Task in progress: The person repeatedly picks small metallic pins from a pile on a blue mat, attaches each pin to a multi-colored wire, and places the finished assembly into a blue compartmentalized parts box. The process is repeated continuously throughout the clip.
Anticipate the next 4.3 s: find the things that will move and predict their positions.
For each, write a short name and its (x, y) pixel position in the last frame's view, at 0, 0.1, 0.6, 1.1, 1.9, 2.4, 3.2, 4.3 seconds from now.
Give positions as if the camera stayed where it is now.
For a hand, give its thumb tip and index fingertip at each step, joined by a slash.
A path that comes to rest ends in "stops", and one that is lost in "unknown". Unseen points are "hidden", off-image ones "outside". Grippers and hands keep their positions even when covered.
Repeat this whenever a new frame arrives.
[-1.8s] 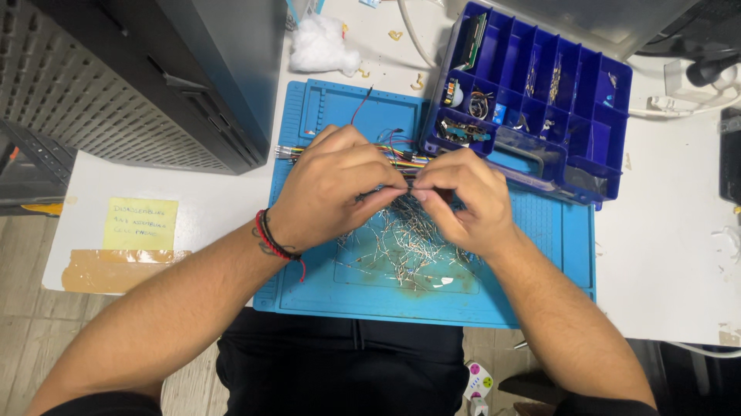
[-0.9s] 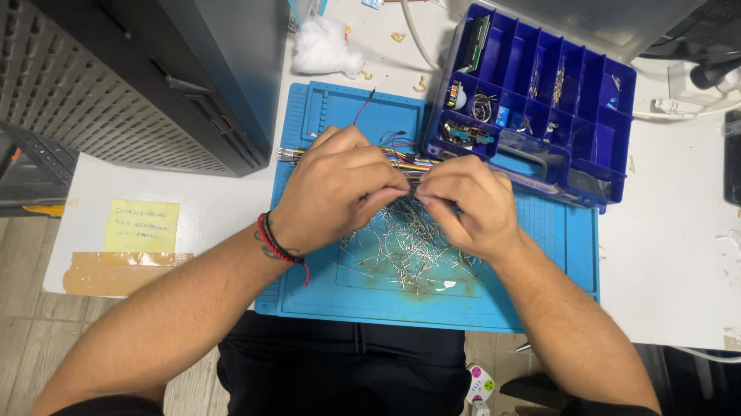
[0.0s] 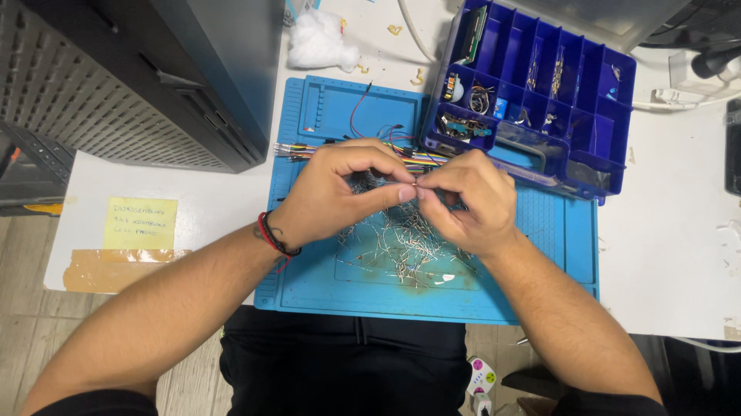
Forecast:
small resistor with thin metal leads: (416, 184) (416, 185) (413, 186) (413, 187) (412, 187) (519, 84) hidden hidden
left hand: (413, 195)/(414, 183) (412, 194)/(415, 185) (407, 189)/(412, 183) (407, 186)/(411, 185) (405, 184)/(411, 183) (391, 160)/(395, 143) (383, 142)/(383, 138) (369, 130)/(373, 120)
right hand: (415, 185)/(417, 181) (416, 186)/(419, 180) (413, 186)/(416, 182) (410, 190)/(413, 184) (416, 186)/(419, 184) (532, 90)/(536, 102) outside/(420, 373) (376, 205)/(373, 191)

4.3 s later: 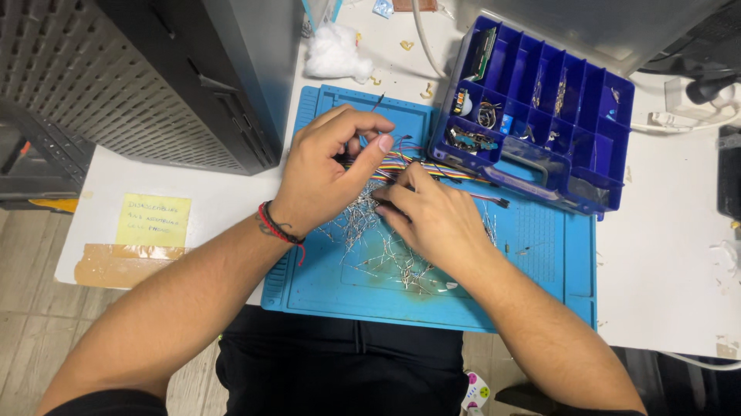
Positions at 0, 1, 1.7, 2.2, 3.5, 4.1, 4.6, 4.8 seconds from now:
small resistor with thin metal leads: hidden (415, 174) (418, 177) (418, 179) (421, 181) (421, 179) (423, 183) (426, 189)
left hand: (385, 137)/(390, 128) (406, 178)/(416, 172) (410, 179)/(415, 181) (410, 181)/(418, 178) (414, 180)/(425, 176) (416, 182)/(420, 171) (419, 192)/(425, 177) (415, 186)/(429, 182)
right hand: (384, 210)/(382, 197) (411, 189)/(428, 167) (425, 177)/(425, 172) (419, 184)/(423, 176) (426, 180)/(425, 177) (431, 181)/(430, 175) (433, 186)/(432, 183) (432, 189)/(431, 185)

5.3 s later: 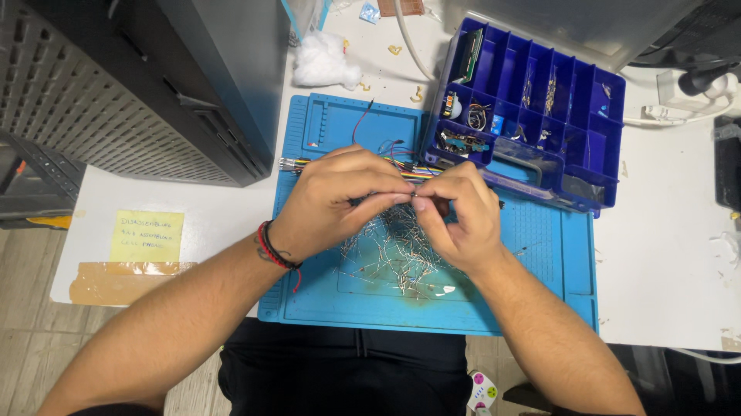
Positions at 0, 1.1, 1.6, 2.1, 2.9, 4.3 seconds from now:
small resistor with thin metal leads: (415, 195) (412, 190) (411, 188) (531, 98) hidden hidden
left hand: (406, 193)/(416, 189) (401, 187)/(412, 186) (399, 184)/(409, 186) (392, 169)/(400, 168) (349, 158)/(385, 147) (403, 192)/(404, 183)
right hand: (419, 196)/(419, 190) (417, 191)/(413, 185) (415, 185)/(410, 183) (537, 106)/(549, 99) (392, 226)/(391, 203) (401, 203)/(422, 183)

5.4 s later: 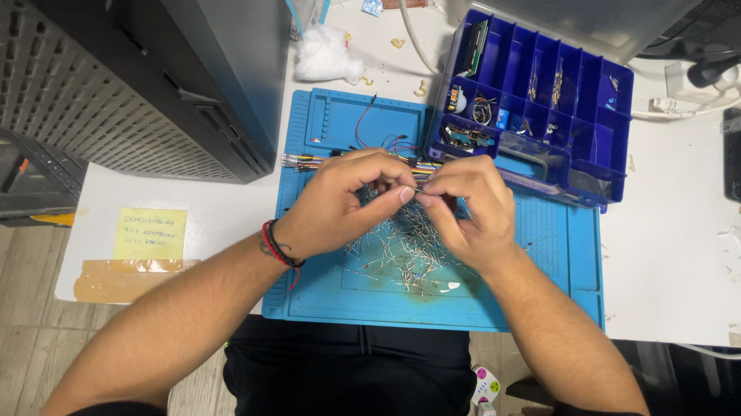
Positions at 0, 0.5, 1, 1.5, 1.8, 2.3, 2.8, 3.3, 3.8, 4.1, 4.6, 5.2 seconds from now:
small resistor with thin metal leads: (419, 191) (419, 191) (421, 192) (421, 188) (419, 188) (418, 186) (417, 185) (418, 184) (425, 176) (416, 183) (471, 159) hidden
left hand: (409, 191)/(415, 190) (409, 189)/(415, 188) (410, 190)/(427, 189) (412, 195)/(419, 188) (412, 190)/(419, 183) (405, 182)/(417, 181) (403, 183)/(415, 174) (401, 179)/(411, 175) (399, 175)/(406, 172) (407, 185)/(413, 179) (405, 186)/(409, 166) (395, 167)/(394, 162)
right hand: (421, 189)/(425, 186) (422, 191)/(425, 190) (426, 188)/(429, 188) (427, 189)/(436, 166) (421, 188)/(422, 184) (416, 190)/(424, 184) (422, 184)/(422, 180) (429, 182)/(425, 184) (450, 178)/(449, 170) (427, 180)/(424, 177) (485, 154)/(494, 152) (571, 55)/(592, 20)

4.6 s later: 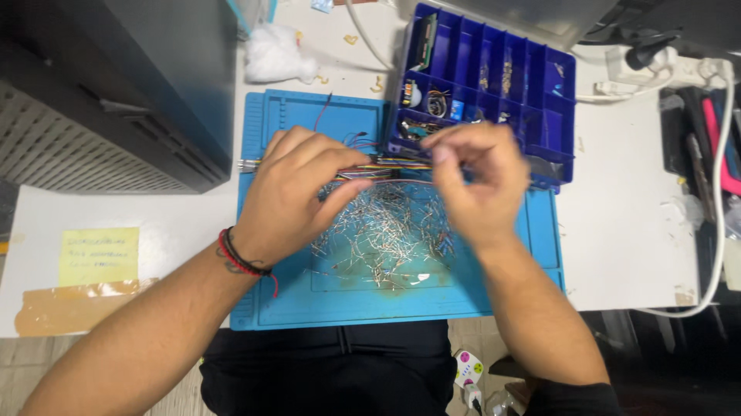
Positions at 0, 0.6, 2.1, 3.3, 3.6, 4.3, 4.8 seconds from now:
small resistor with thin metal leads: hidden hidden (372, 180) (387, 180) (374, 188) (377, 191) (380, 195)
left hand: (364, 183)/(366, 163) (353, 165)/(351, 160) (361, 189)/(365, 186) (357, 178)/(365, 178) (366, 188)/(372, 186) (369, 192)/(376, 189) (371, 194)/(379, 191)
right hand: (439, 146)/(447, 143) (514, 44)/(530, 10) (382, 179)/(376, 176) (428, 173)/(419, 177) (378, 190)/(380, 183) (378, 189)/(381, 188) (382, 194)/(383, 195)

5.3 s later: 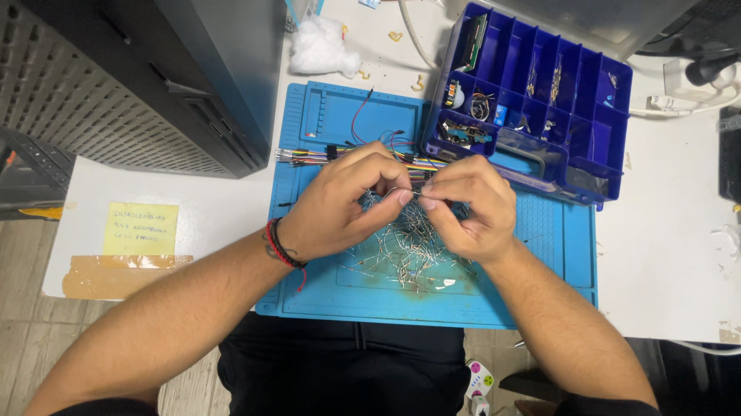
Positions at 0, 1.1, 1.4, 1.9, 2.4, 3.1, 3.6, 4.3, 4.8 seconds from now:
left hand: (408, 192)/(412, 189) (408, 183)/(417, 176) (401, 182)/(413, 178) (401, 180)/(410, 177) (404, 180)/(415, 178) (407, 193)/(404, 180) (393, 179)/(395, 175) (383, 200)/(384, 188) (406, 202)/(407, 183)
right hand: (421, 195)/(419, 192) (425, 180)/(425, 178) (428, 170)/(427, 174) (419, 181)/(416, 180) (422, 180)/(416, 182) (593, 75)/(609, 58) (567, 75)/(610, 39) (405, 208)/(405, 197) (415, 187)/(417, 177)

